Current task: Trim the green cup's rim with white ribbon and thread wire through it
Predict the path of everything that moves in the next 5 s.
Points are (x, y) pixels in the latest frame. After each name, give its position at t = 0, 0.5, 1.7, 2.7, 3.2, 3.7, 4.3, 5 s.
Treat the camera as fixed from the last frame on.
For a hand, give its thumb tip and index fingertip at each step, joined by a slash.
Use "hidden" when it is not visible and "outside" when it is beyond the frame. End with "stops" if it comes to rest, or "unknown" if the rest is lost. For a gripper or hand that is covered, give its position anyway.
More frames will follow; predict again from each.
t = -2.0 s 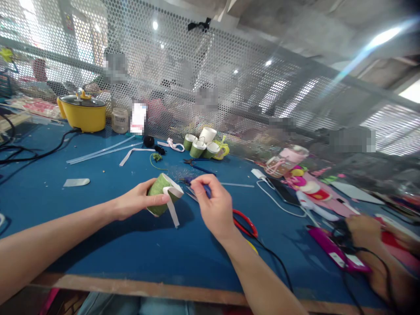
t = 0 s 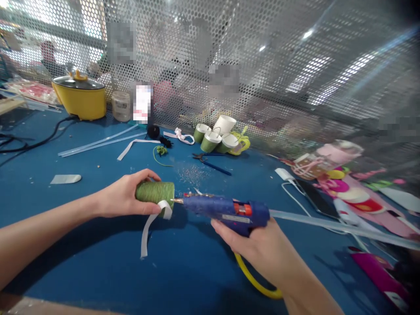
green yarn-wrapped cup: (156, 193) (155, 194) (158, 201) (158, 197) (160, 202) (170, 201) (156, 217) (151, 224)
white ribbon: (148, 222) (147, 224) (146, 233) (162, 222) (165, 222) (170, 216) (131, 223) (153, 193)
blue hot glue gun: (226, 212) (224, 213) (225, 202) (209, 187) (213, 194) stops
left hand: (161, 208)/(160, 184) (160, 207)/(158, 183) (160, 218)/(163, 184) (167, 210)/(162, 184) (167, 210)/(163, 186) (161, 215)/(178, 182) (162, 210)/(165, 210) (162, 195)/(156, 196)
right hand: (213, 223)/(219, 235) (213, 220)/(213, 228) (210, 209)/(227, 231) (210, 188)/(219, 201) (176, 212)/(169, 210) (184, 202)/(180, 204) (172, 215)/(171, 220) (171, 231)/(172, 238)

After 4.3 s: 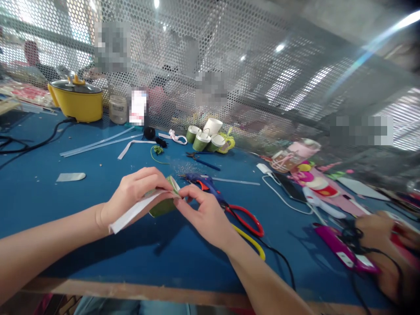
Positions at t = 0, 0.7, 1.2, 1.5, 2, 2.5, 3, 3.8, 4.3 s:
green yarn-wrapped cup: (164, 199) (160, 205) (159, 210) (158, 211) (161, 203) (161, 205) (162, 206) (166, 198) (166, 198)
white ribbon: (144, 205) (160, 181) (160, 184) (166, 193) (173, 193) (172, 189) (169, 183) stops
left hand: (170, 191)/(172, 192) (168, 181)/(163, 183) (168, 183)/(161, 185) (168, 184)/(168, 183) (167, 174)/(177, 202) (168, 176)/(172, 198) (172, 183)/(170, 186) (177, 213)/(173, 177) (179, 205)/(171, 179)
right hand: (176, 198)/(175, 203) (177, 208)/(178, 214) (177, 213)/(178, 220) (178, 216)/(181, 222) (199, 193)/(177, 197) (179, 199)/(177, 206) (175, 198)/(175, 206) (177, 195)/(179, 205) (195, 183)/(179, 198)

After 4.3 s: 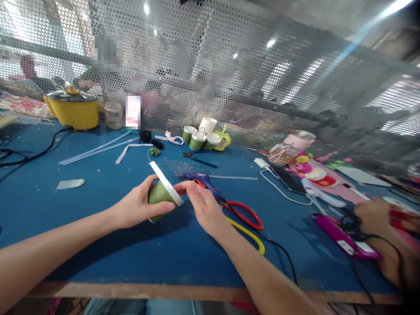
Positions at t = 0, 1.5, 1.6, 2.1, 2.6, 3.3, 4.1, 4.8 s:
green yarn-wrapped cup: (162, 198) (161, 194) (160, 195) (159, 191) (159, 189) (158, 191) (157, 190) (152, 190)
white ribbon: (167, 184) (164, 181) (165, 181) (168, 180) (165, 215) (163, 206) (163, 205) (157, 201)
blue hot glue gun: (204, 182) (204, 182) (204, 182) (204, 182) (204, 182) (204, 182) (206, 169) (211, 188)
left hand: (173, 203)/(166, 179) (172, 207)/(167, 179) (172, 209)/(168, 177) (168, 201)/(167, 172) (171, 204)/(167, 181) (166, 202)/(161, 182) (168, 200)/(160, 180) (163, 197)/(159, 187)
right hand: (187, 181)/(174, 196) (173, 194)/(174, 200) (172, 196)/(173, 200) (173, 196)/(175, 200) (169, 200)/(169, 204) (211, 167)/(212, 174) (208, 175)/(208, 180) (200, 199)/(207, 206)

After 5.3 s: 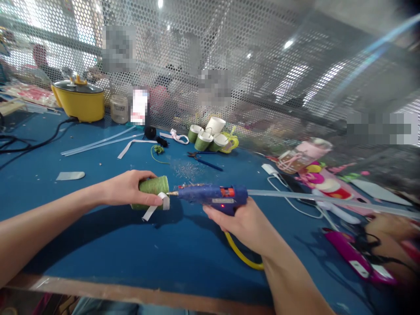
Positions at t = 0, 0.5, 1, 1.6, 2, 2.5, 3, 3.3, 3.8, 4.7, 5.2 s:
white ribbon: (156, 203) (157, 205) (163, 208) (164, 210) (161, 205) (159, 203) (161, 206) (164, 209) (165, 213) (166, 199) (164, 196)
blue hot glue gun: (215, 196) (214, 195) (214, 192) (216, 192) (215, 193) (216, 195) (214, 195) (214, 193) (215, 189) (216, 178) (206, 177)
left hand: (163, 200)/(159, 187) (164, 204)/(159, 185) (164, 211)/(164, 186) (163, 211)/(166, 182) (165, 206)/(161, 184) (163, 203)/(160, 184) (164, 207)/(162, 185) (164, 211)/(165, 187) (163, 212)/(167, 182) (164, 201)/(163, 169) (165, 194)/(162, 179)
right hand: (204, 207)/(209, 213) (203, 205)/(212, 214) (203, 202)/(218, 216) (204, 201)/(218, 216) (203, 204)/(216, 217) (204, 207)/(212, 215) (202, 207)/(210, 213) (202, 204)/(213, 215) (203, 199)/(213, 215) (209, 186)/(213, 192) (207, 177)/(216, 188)

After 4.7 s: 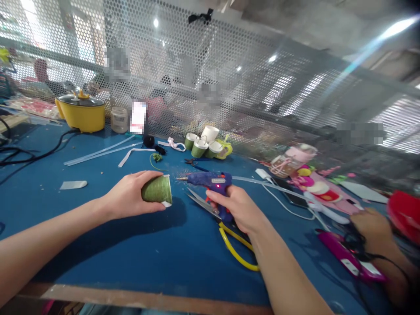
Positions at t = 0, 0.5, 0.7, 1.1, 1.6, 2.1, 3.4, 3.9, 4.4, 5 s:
green yarn-wrapped cup: (157, 191) (156, 191) (157, 192) (160, 197) (167, 199) (160, 208) (155, 213) (158, 203) (161, 203) (162, 204)
blue hot glue gun: (211, 184) (203, 183) (198, 185) (206, 189) stops
left hand: (164, 206)/(163, 176) (166, 199)/(162, 186) (167, 198)/(163, 187) (169, 196)/(168, 191) (168, 201)/(168, 195) (165, 191)/(160, 195) (166, 191)/(175, 196) (173, 207)/(167, 183) (170, 222)/(169, 183) (170, 224)/(170, 185)
right hand: (205, 191)/(209, 197) (203, 183)/(213, 193) (201, 186)/(204, 190) (172, 197)/(170, 202) (179, 201)/(180, 207) (176, 212)/(175, 216) (175, 220)/(173, 221) (171, 212)/(171, 217) stops

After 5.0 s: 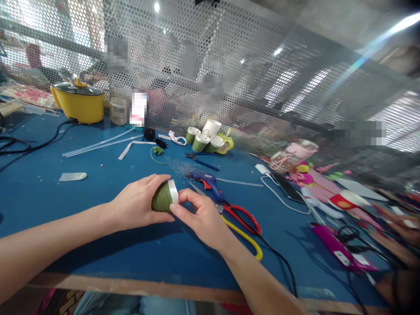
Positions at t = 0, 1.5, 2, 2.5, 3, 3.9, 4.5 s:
green yarn-wrapped cup: (165, 197) (160, 188) (163, 186) (161, 183) (159, 177) stops
white ribbon: (173, 192) (169, 189) (176, 187) (174, 184) (172, 178) (172, 176) (172, 175)
blue hot glue gun: (209, 182) (209, 182) (212, 170) (224, 176) (220, 186) stops
left hand: (173, 216)/(173, 178) (165, 200)/(166, 176) (168, 199)/(169, 171) (168, 196)/(167, 169) (166, 191)/(164, 164) (163, 187)/(164, 162) (163, 187)/(163, 161)
right hand: (172, 204)/(176, 210) (219, 179)/(218, 181) (215, 183)/(214, 176) (209, 186)/(206, 192) (206, 197)/(210, 207) (204, 199)/(203, 204) (205, 200)/(206, 204)

